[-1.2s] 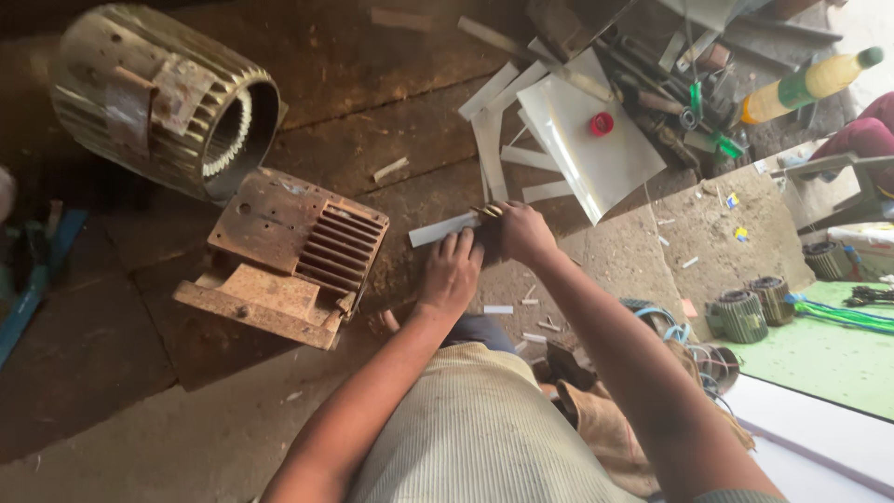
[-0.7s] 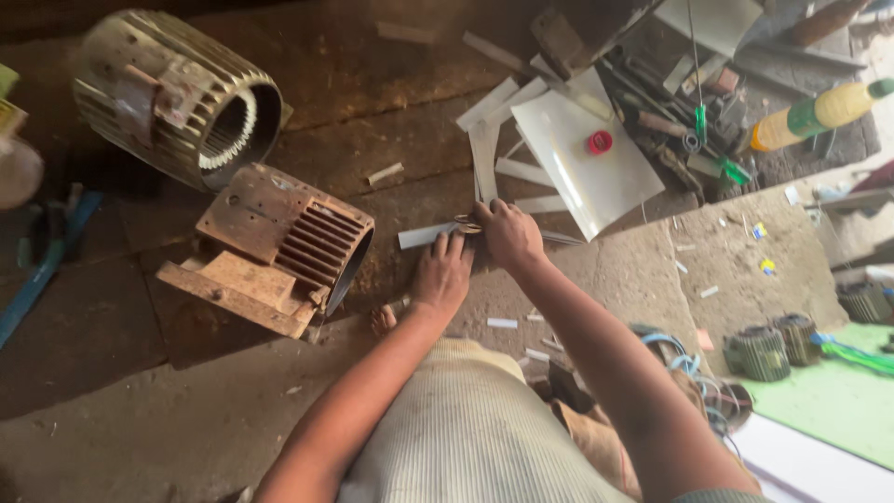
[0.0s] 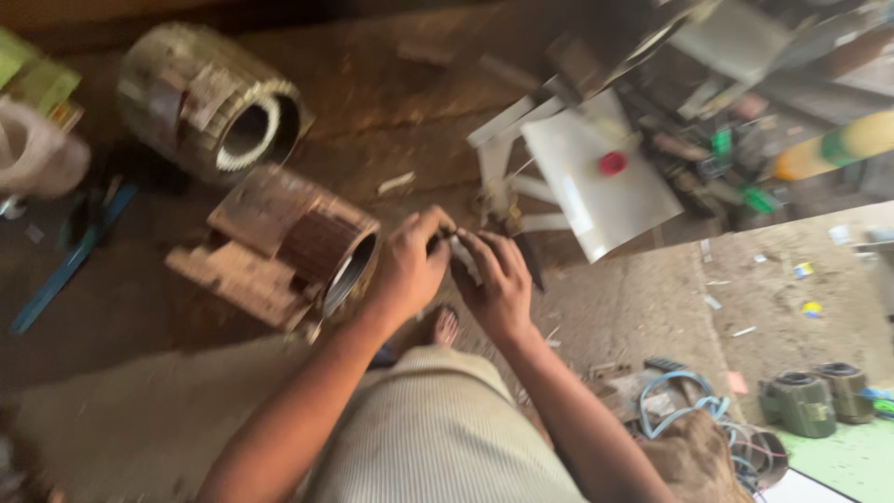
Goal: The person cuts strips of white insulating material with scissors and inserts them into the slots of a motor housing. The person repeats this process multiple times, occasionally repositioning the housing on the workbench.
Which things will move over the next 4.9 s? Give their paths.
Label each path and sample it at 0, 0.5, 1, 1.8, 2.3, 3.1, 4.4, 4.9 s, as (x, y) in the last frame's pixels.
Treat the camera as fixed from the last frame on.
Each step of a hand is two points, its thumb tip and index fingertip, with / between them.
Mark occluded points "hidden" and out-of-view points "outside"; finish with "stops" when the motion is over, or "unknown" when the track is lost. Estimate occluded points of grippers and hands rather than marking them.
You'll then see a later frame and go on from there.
rusty finned motor housing: (284, 251) (291, 247) (296, 248) (287, 250) (292, 251) (293, 250) (298, 237) (312, 206)
white insulation strip: (453, 240) (352, 286) (350, 289) (347, 292) hidden hidden hidden hidden
left hand: (447, 242)/(446, 226) (274, 219)/(269, 203) (265, 227)/(257, 212) (180, 208)/(234, 229) (191, 206)/(227, 228) (191, 209)/(230, 236) (257, 261)/(239, 259) (256, 201)/(224, 228)
right hand: (456, 261)/(462, 230) (358, 294)/(360, 279) (342, 291)/(345, 283) (353, 301)/(357, 293) (345, 299)/(351, 286) (344, 288)/(346, 268) (342, 332)/(347, 326) (333, 278)/(333, 307)

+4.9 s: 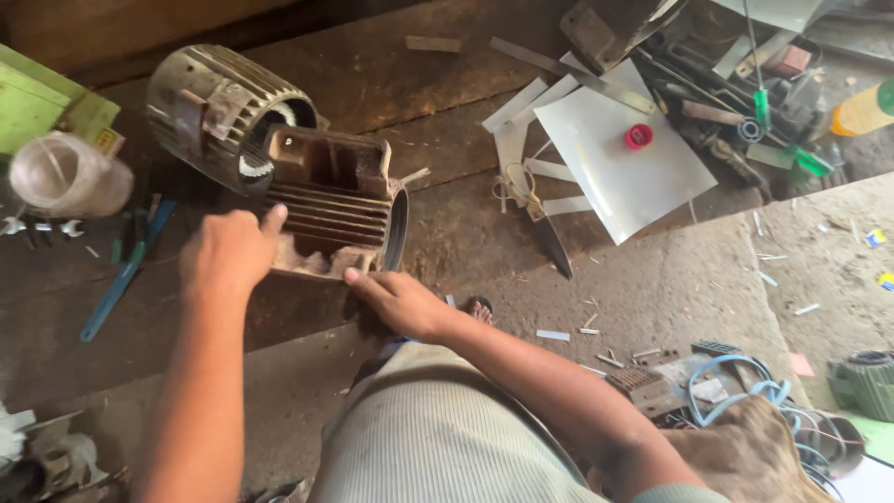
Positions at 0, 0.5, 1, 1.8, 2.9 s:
rusty finned motor housing: (332, 207) (345, 186) (340, 182) stops
white insulation strip: hidden hidden (491, 142) (420, 263) (471, 246)
left hand: (278, 206)/(252, 234) (338, 196)/(329, 205) (341, 197)/(328, 189) (408, 266)/(414, 251) (474, 219)/(467, 217)
right hand: (353, 275)/(358, 304) (499, 138)/(513, 122) (484, 130)/(489, 114) (439, 285)/(437, 267) (488, 232)/(491, 221)

